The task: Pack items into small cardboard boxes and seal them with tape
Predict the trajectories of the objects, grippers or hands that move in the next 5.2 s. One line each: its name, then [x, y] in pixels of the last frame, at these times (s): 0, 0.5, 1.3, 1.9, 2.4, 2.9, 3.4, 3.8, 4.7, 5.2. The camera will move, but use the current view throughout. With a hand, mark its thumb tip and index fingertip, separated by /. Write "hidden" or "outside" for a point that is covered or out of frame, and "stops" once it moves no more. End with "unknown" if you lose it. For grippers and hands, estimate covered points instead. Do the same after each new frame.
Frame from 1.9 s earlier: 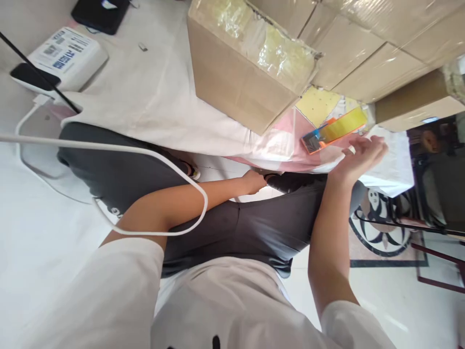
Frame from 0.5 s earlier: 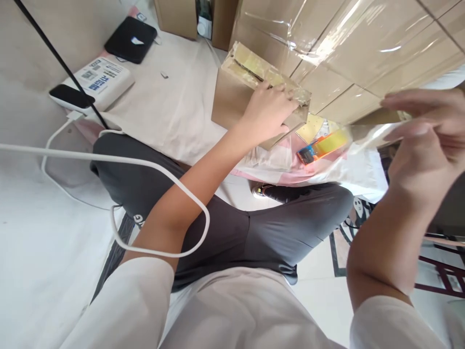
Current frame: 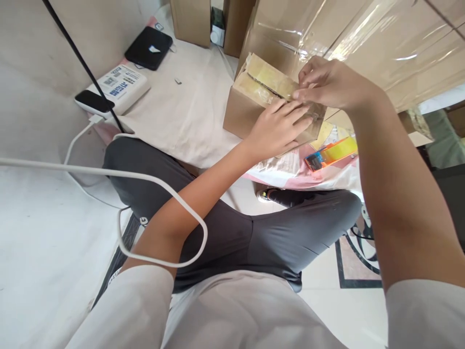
small white label sticker: hidden hidden hidden hidden hidden [377, 139] [382, 127] [377, 132] [307, 139] hidden
left hand: [301, 136]/[312, 125] [288, 126]/[300, 117] [280, 136]/[299, 117] [277, 140]/[303, 114] [282, 138]/[301, 114] [283, 138]/[300, 115] [281, 137]/[296, 116] [278, 138]/[289, 117] [270, 142]/[276, 123] [272, 138]/[276, 114]
right hand: [293, 93]/[302, 101] [286, 98]/[296, 95] [371, 137]/[365, 139] [358, 157]/[357, 150] [369, 152]/[368, 150] [380, 143]/[380, 143] [389, 123]/[377, 129] [385, 128]/[379, 127] [308, 135]/[309, 135] [287, 148]/[292, 131]

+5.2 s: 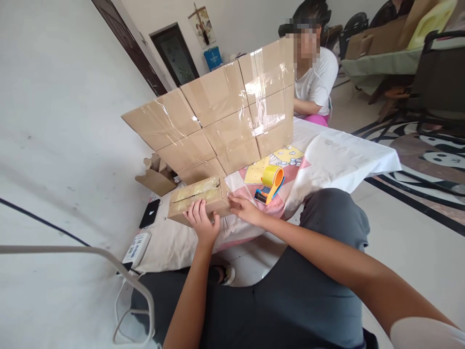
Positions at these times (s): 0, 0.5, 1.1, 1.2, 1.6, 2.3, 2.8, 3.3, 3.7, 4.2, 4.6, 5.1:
small taped cardboard box: [199, 201] [199, 201] [198, 201] [199, 201] [198, 201] [199, 201] [200, 199] [206, 195] [210, 193] [207, 205] [212, 201] [232, 198]
small white label sticker: hidden hidden hidden hidden hidden hidden hidden [232, 196] [233, 197] [208, 226] [210, 226] [234, 223]
left hand: [214, 213]/[203, 201] [214, 212]/[204, 201] [214, 212]/[204, 201] [214, 212]/[204, 201] [214, 212]/[204, 201] [214, 212]/[203, 201] [212, 213]/[204, 204] [208, 215]/[191, 207] [199, 211]/[197, 209] [182, 218]/[187, 223] [181, 219]/[186, 227] [206, 218]/[210, 223]
right hand: [229, 209]/[225, 196] [221, 214]/[224, 193] [225, 214]/[226, 196] [224, 214]/[226, 194] [223, 210]/[230, 183] [228, 197]/[236, 174] [231, 218]/[226, 181] [227, 213]/[232, 173] [226, 216]/[233, 175] [218, 229]/[211, 200] [218, 227]/[216, 200] [224, 236]/[244, 200]

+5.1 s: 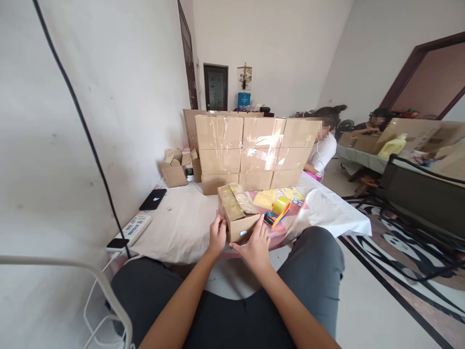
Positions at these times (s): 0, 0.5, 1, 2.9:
small taped cardboard box: [238, 212] [297, 180] [327, 199] [327, 199]
small cardboard box with tabbed flaps: [172, 171] [172, 171] [172, 171] [233, 200]
small white label sticker: [243, 233] [280, 217] [313, 204] [313, 204]
left hand: [226, 219]/[225, 225] [239, 230]/[240, 231] [241, 235]/[244, 237] unknown
right hand: [233, 241]/[264, 215] [283, 212]/[326, 199] [311, 218]/[312, 217] [249, 195]/[244, 185]

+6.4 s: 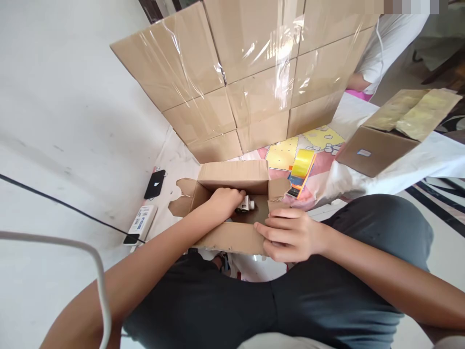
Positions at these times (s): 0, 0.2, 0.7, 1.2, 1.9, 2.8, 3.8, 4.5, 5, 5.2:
small cardboard box with tabbed flaps: [232, 208] [232, 212] [243, 228] [249, 218] [232, 204] [236, 202] [236, 207] [235, 215] [231, 210] [231, 210]
orange tape dispenser with yellow roll: [300, 173] [300, 173] [300, 173] [300, 173] [300, 173] [300, 173] [298, 175] [294, 174] [299, 185] [306, 184]
small white and dark carton with cap: [244, 204] [245, 205] [251, 213] hidden hidden hidden hidden hidden hidden hidden
left hand: [231, 214]/[240, 199] [234, 214]/[243, 200] [242, 223]/[248, 206] [237, 177]/[235, 168] [177, 223]/[195, 186] [205, 200]/[189, 176] [216, 203]/[218, 196] [249, 227]/[254, 215] [275, 223]/[279, 213] [273, 213]/[278, 209]
right hand: [263, 243]/[267, 245] [263, 246]/[269, 247] [277, 255]/[282, 257] [282, 212]/[281, 217] [270, 186]/[281, 160] [286, 185]/[289, 160] [312, 162]/[311, 164] [295, 167]/[296, 166] [307, 176]/[298, 179] [318, 172]/[306, 177]

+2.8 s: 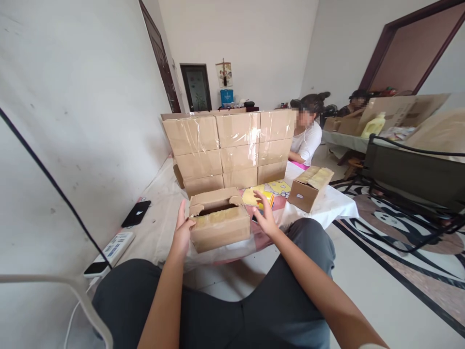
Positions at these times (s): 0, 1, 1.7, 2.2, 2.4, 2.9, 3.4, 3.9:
orange tape dispenser with yellow roll: [266, 202] [263, 208] [261, 208] [263, 211] [268, 211] [255, 222] [258, 216] [265, 214]
left hand: [194, 220]/[184, 200] [205, 218]/[206, 215] [228, 233]/[232, 226] [246, 240]/[249, 233] [245, 232]/[249, 230] [253, 230]/[255, 236] [259, 239]/[261, 247] [265, 249]/[263, 260]
right hand: [253, 207]/[255, 193] [269, 197]/[270, 200] [259, 200]/[261, 201] [263, 200]/[260, 205] [269, 198]/[265, 205] [264, 208]/[258, 223] [267, 201]/[267, 214] [277, 197]/[273, 208]

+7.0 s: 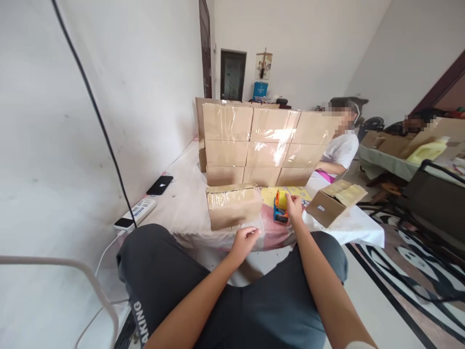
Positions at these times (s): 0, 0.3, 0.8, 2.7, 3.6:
strip of clear tape: [258, 233] [268, 233] [288, 249] hidden hidden
left hand: [261, 230]/[259, 240] [268, 238]/[266, 244] [259, 257]/[255, 254] [235, 222]/[237, 207] unknown
right hand: [289, 193]/[288, 196] [274, 233]/[270, 226] [293, 254]/[291, 256] [295, 199]/[296, 199] [265, 207]/[263, 209]

